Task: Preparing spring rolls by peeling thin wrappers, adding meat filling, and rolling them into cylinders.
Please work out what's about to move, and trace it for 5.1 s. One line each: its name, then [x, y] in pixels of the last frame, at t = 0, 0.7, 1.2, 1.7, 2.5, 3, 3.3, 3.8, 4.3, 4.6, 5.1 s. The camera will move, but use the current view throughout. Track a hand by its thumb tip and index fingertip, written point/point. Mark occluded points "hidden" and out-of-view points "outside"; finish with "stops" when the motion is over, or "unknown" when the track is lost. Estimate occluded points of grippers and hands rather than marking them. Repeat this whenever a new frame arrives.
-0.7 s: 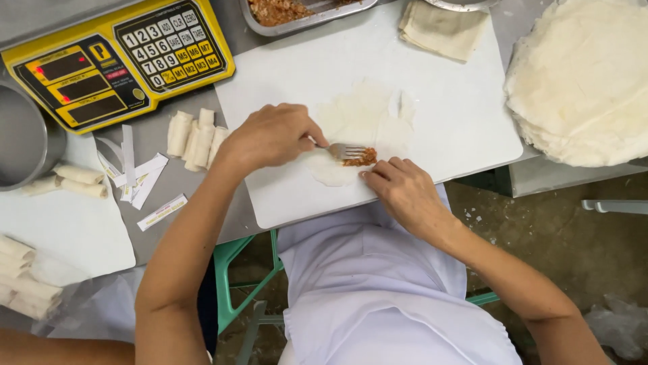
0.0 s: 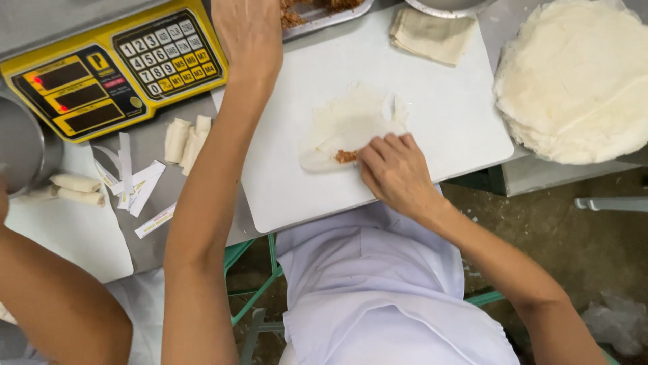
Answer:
metal fork: [296, 96] [244, 19] stops
spring roll wrapper with meat filling: [354, 130] [355, 124] [356, 127] [354, 126] [354, 119] [343, 122] [338, 126] [347, 120] [351, 121] [349, 117] [350, 109]
right hand: [364, 159]/[363, 161] [362, 155]/[364, 138] [369, 163]/[368, 154] [375, 144]/[380, 137] [387, 137]/[390, 129] [365, 142]/[353, 131] [361, 145]/[358, 136] [359, 146]/[356, 131] [365, 145]/[358, 137] [360, 134]/[363, 132] [365, 129]/[368, 118]

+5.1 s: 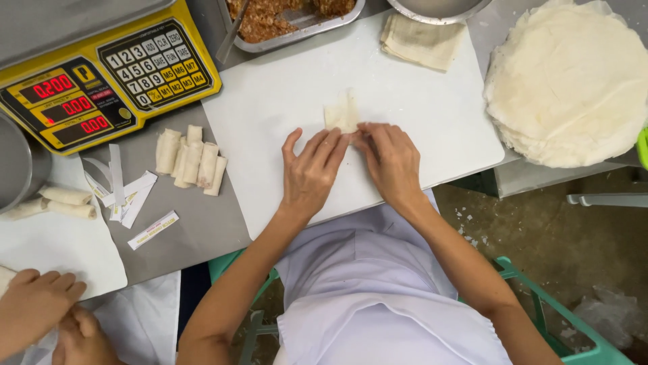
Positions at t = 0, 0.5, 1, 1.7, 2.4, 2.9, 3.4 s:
spring roll wrapper with meat filling: [342, 118] [345, 117] [346, 116] [363, 145] [357, 145] [365, 150] [362, 144]
left hand: [337, 145]/[348, 139] [331, 130]/[337, 125] [330, 129]/[335, 118] [351, 161]/[356, 149] [339, 36]/outside [341, 43]/outside [325, 121]/[371, 106]
right hand: [357, 138]/[360, 127] [363, 123]/[360, 122] [366, 127]/[353, 119] [377, 153]/[369, 144] [332, 193]/[351, 138] [344, 197]/[355, 142] [355, 207]/[354, 155]

